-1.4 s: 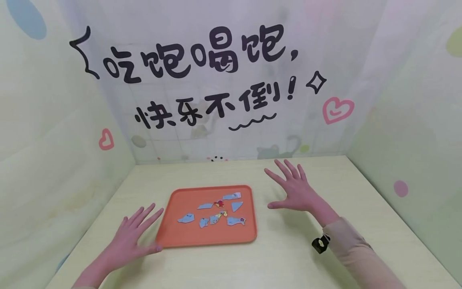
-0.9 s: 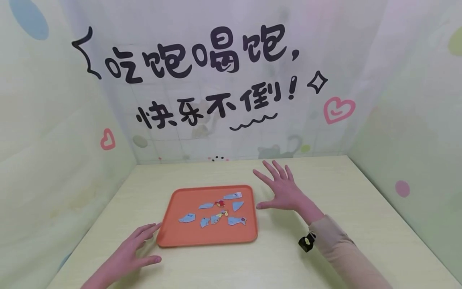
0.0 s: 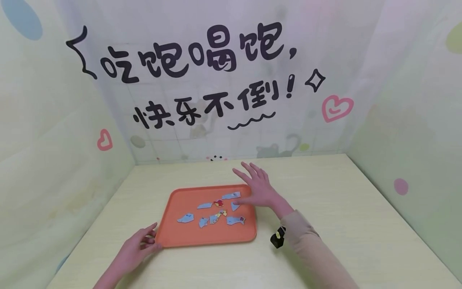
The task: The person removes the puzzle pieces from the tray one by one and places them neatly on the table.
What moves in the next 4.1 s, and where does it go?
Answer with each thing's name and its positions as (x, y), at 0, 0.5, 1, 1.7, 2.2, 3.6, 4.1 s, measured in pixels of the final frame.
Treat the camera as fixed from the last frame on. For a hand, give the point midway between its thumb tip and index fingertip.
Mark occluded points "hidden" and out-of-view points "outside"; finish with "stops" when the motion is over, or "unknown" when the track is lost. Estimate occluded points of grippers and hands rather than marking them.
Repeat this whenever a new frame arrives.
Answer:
long blue puzzle piece with pink end: (231, 196) (231, 196) (231, 196) (231, 197) (231, 198) (261, 176) (264, 184)
right hand: (226, 185) (223, 185) (222, 191) (225, 195) (226, 197) (257, 176) (260, 184)

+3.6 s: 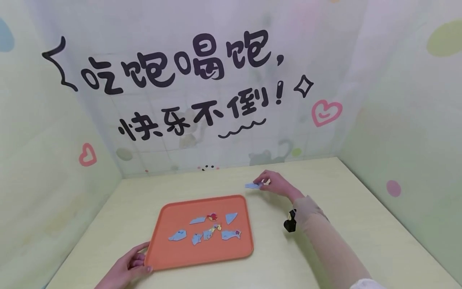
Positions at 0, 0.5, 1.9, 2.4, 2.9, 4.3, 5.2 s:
long blue puzzle piece with pink end: (253, 185) (257, 193) stops
triangular blue puzzle piece: (230, 218) (230, 218) (230, 218) (230, 218) (230, 217) (251, 194) (278, 187)
right hand: (249, 184) (253, 191) (239, 194) (221, 208) (220, 216) (242, 194) (269, 186)

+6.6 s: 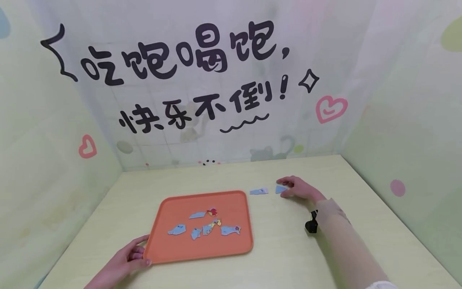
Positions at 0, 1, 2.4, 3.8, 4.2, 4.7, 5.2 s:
curved blue puzzle piece with red spot: (230, 230) (230, 230) (230, 231) (263, 190) (286, 178) (297, 183) (296, 186)
right hand: (271, 188) (232, 207) (225, 231) (259, 189) (280, 180) (291, 183) (290, 186)

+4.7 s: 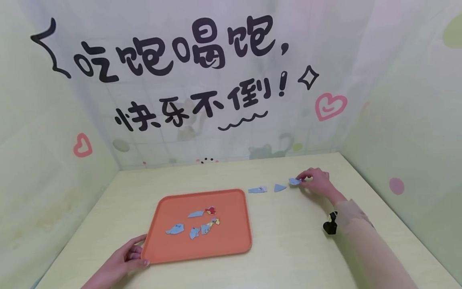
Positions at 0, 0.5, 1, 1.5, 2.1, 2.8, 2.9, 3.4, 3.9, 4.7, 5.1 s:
right hand: (290, 181) (289, 184) (291, 185) (291, 185) (286, 183) (231, 175) (225, 176) (205, 187) (203, 203) (202, 211) (203, 208)

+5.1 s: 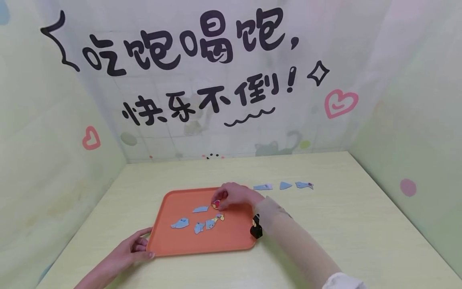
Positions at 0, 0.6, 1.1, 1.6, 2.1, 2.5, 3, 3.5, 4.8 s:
small red puzzle piece: (216, 204) (234, 184) (264, 168) (292, 163) (310, 167) (319, 172) (323, 181) (323, 183) (322, 185)
right hand: (208, 204) (227, 184) (257, 168) (284, 164) (301, 167) (310, 172) (315, 180) (314, 183) (301, 175)

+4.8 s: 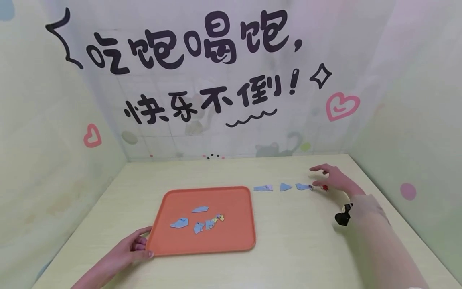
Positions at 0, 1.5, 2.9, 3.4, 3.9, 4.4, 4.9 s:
blue and yellow puzzle piece: (214, 222) (214, 222) (214, 222) (215, 223) (216, 224) (220, 215) (228, 202)
right hand: (302, 176) (212, 197) (209, 222) (210, 222) (211, 222) (217, 214) (225, 203)

